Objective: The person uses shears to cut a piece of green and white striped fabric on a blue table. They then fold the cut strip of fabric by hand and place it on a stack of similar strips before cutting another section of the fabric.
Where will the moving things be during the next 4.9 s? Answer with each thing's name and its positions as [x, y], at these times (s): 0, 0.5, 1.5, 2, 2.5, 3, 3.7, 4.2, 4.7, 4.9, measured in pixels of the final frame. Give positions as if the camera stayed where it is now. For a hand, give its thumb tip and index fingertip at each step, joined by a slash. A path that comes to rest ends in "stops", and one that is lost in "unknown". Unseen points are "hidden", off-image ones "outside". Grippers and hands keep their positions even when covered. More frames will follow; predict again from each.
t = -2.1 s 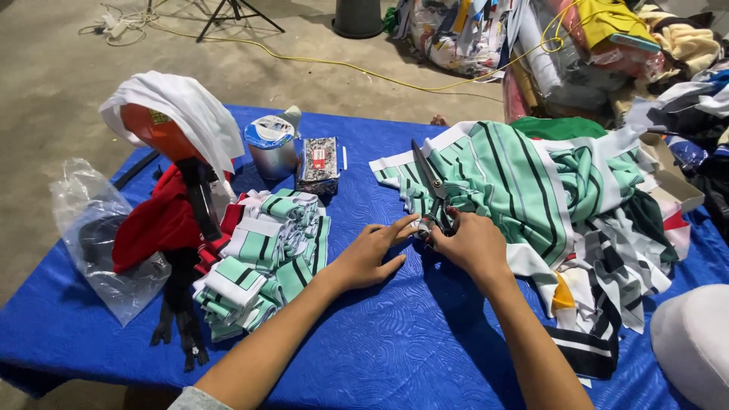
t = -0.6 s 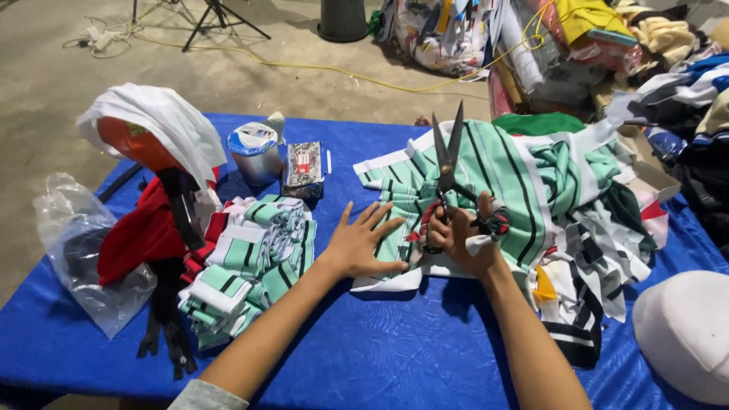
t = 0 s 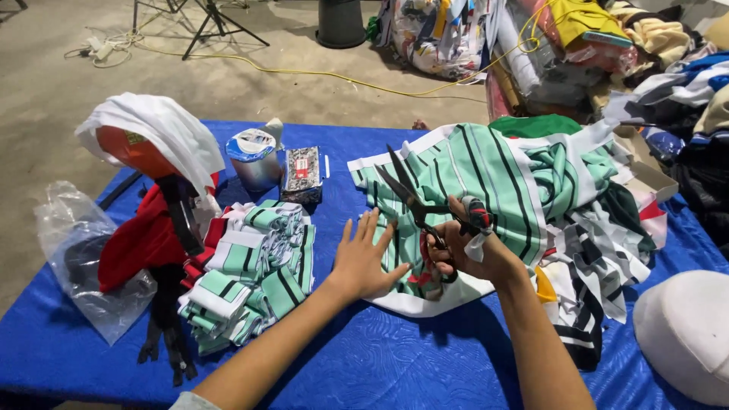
large black shears with cloth-wrapped handles: [418, 211] [387, 195] [430, 217] [427, 207] [423, 249] [388, 207] [384, 196] [379, 184] [443, 197] [454, 185]
green and white striped fabric sheet: [461, 199] [444, 203] [434, 202] [419, 209] [423, 213] [416, 207] [413, 209] [407, 204] [408, 209] [402, 210]
left hand: [414, 268]/[393, 228] [395, 284]/[382, 239] [387, 257]/[372, 217] [388, 322]/[393, 241] [376, 246]/[374, 214] [380, 278]/[367, 228] [373, 313]/[366, 230] [372, 303]/[362, 223] [391, 290]/[383, 231] [386, 300]/[380, 231]
right hand: [450, 196]/[426, 242] [404, 170]/[394, 210] [453, 210]/[424, 249] [461, 213]/[422, 244] [458, 249]/[422, 294] [416, 203]/[392, 248] [408, 180]/[378, 225] [406, 160]/[373, 202] [466, 185]/[432, 226] [483, 173]/[445, 205]

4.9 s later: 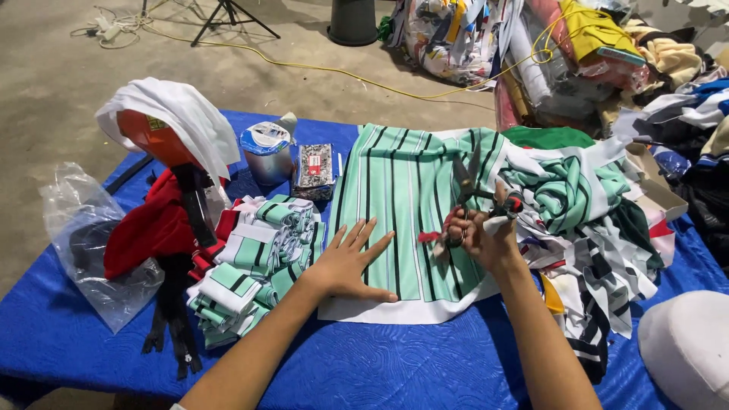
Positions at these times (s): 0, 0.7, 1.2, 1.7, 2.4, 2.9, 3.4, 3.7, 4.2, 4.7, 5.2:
large black shears with cloth-wrapped handles: [469, 191] [490, 183] [400, 208] [378, 178] [433, 206] [478, 223] [431, 215] [454, 210] [472, 206] [452, 228] [402, 308]
green and white striped fabric sheet: [417, 214] [415, 215] [423, 207] [427, 206] [410, 213] [419, 214] [414, 205] [420, 204] [417, 196] [422, 195] [422, 200]
left hand: [397, 304]/[393, 234] [416, 307]/[415, 251] [387, 259]/[374, 227] [394, 288]/[378, 235] [393, 260]/[381, 214] [394, 273]/[376, 217] [392, 274]/[380, 208] [385, 252]/[371, 220] [389, 270]/[373, 223] [371, 243]/[355, 238] [365, 228]/[356, 219]
right hand: [501, 181]/[459, 211] [519, 171]/[476, 202] [417, 196]/[401, 235] [390, 161]/[376, 204] [456, 192]/[432, 235] [501, 211]/[476, 254] [466, 214]/[435, 248] [490, 210]/[455, 242] [498, 217]/[467, 243] [477, 229]/[443, 260] [454, 334]/[402, 368]

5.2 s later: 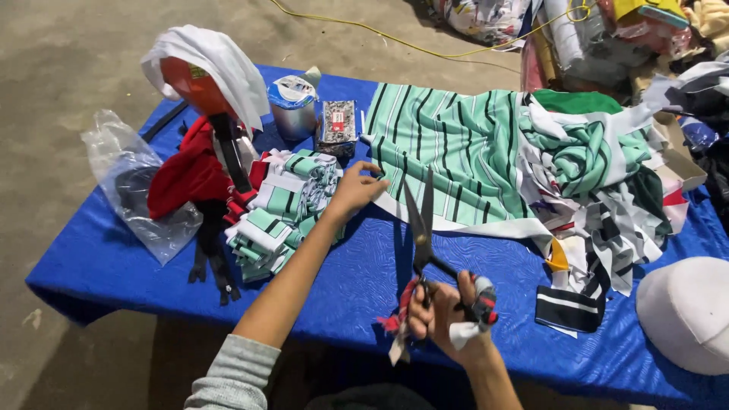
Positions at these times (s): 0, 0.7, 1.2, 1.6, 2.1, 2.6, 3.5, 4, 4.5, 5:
large black shears with cloth-wrapped handles: [423, 251] [414, 264] [405, 251] [418, 254] [415, 246] stops
left hand: [389, 182]/[380, 173] [393, 188]/[385, 175] [392, 193]/[389, 188] [402, 205]/[397, 178] [399, 197]/[397, 182] [398, 201]/[391, 179] stops
right hand: [467, 274]/[419, 300] [442, 280]/[412, 315] [415, 264]/[406, 297] [437, 265]/[424, 307] [433, 257]/[418, 300] [436, 257]/[419, 301] [440, 258]/[423, 299] stops

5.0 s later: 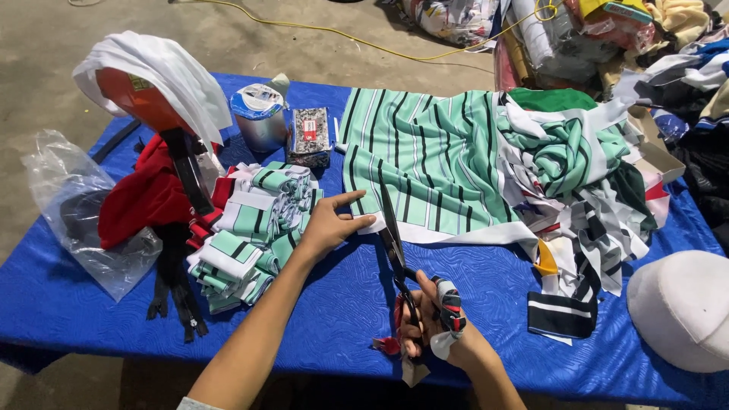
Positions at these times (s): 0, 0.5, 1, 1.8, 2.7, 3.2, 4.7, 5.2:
large black shears with cloth-wrapped handles: [398, 263] [397, 264] [397, 263] [396, 259] [397, 258] [402, 248] [485, 185] [482, 185]
left hand: [374, 218]/[365, 190] [373, 219]/[365, 191] [374, 219]/[365, 191] [374, 220]/[364, 190] [373, 221]/[365, 189] [375, 218]/[367, 183] [400, 227]/[407, 214] [391, 222]/[386, 192]
right hand: [420, 276]/[412, 320] [416, 278]/[411, 318] [420, 291]/[402, 281] [414, 271]/[410, 311] [422, 269]/[414, 314] [423, 260]/[415, 303] [517, 206]/[486, 235] [504, 187]/[476, 218]

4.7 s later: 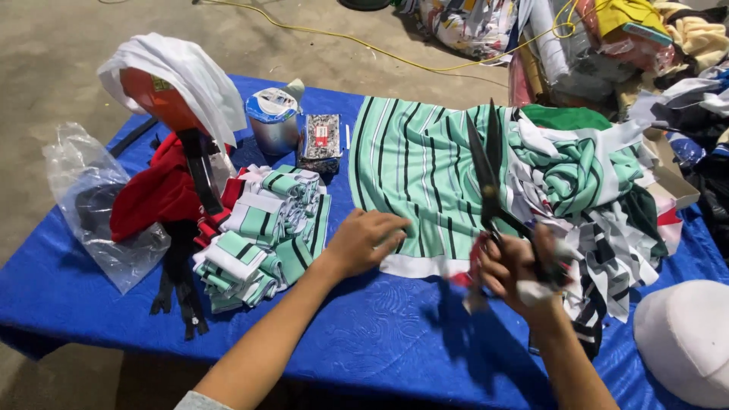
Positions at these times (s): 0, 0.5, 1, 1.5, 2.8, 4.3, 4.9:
left hand: [403, 238]/[411, 225] [394, 233]/[392, 202] [391, 224]/[391, 199] [392, 226]/[390, 201] [391, 226]/[385, 198] [390, 223]/[385, 198] [408, 241]/[405, 210]
right hand: [521, 225]/[489, 252] [510, 204]/[481, 233] [503, 207]/[480, 235] [508, 207]/[481, 232] [503, 206]/[483, 228] [502, 210]/[480, 229] [486, 213]/[469, 223]

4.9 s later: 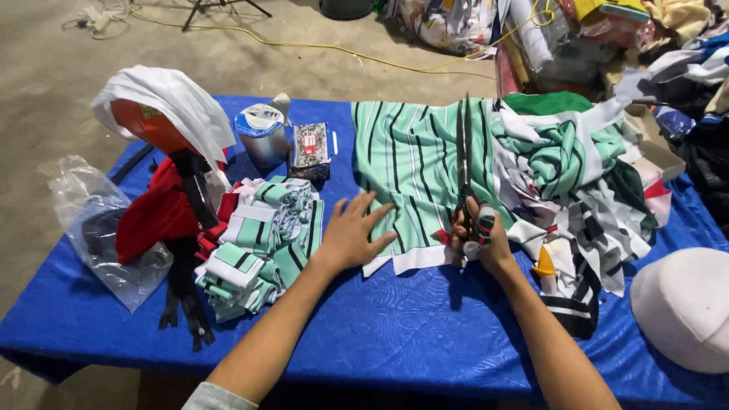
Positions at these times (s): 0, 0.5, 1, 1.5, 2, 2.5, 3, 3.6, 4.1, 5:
large black shears with cloth-wrapped handles: [466, 186] [481, 187] [455, 187] [464, 193] [473, 198] [474, 196] [422, 286] [408, 328] [397, 321] [395, 306]
green and white striped fabric sheet: [419, 180] [420, 179] [419, 177] [422, 179] [413, 171] [405, 176] [406, 171] [413, 171] [405, 174] [399, 178]
left hand: [396, 236]/[392, 207] [395, 226]/[381, 195] [396, 226]/[383, 190] [417, 190]/[412, 168] [409, 172]/[391, 136] [376, 227]/[342, 215] [362, 218]/[356, 227] [383, 212]/[357, 194] [367, 248]/[360, 232] [364, 258]/[358, 233]
right hand: [473, 203]/[457, 215] [523, 233]/[475, 205] [459, 194]/[451, 220] [465, 200]/[460, 229] [469, 203]/[467, 231] [501, 192]/[485, 227] [467, 307]/[435, 348] [449, 354]/[421, 398] [422, 345]/[410, 385] [416, 315]/[410, 364]

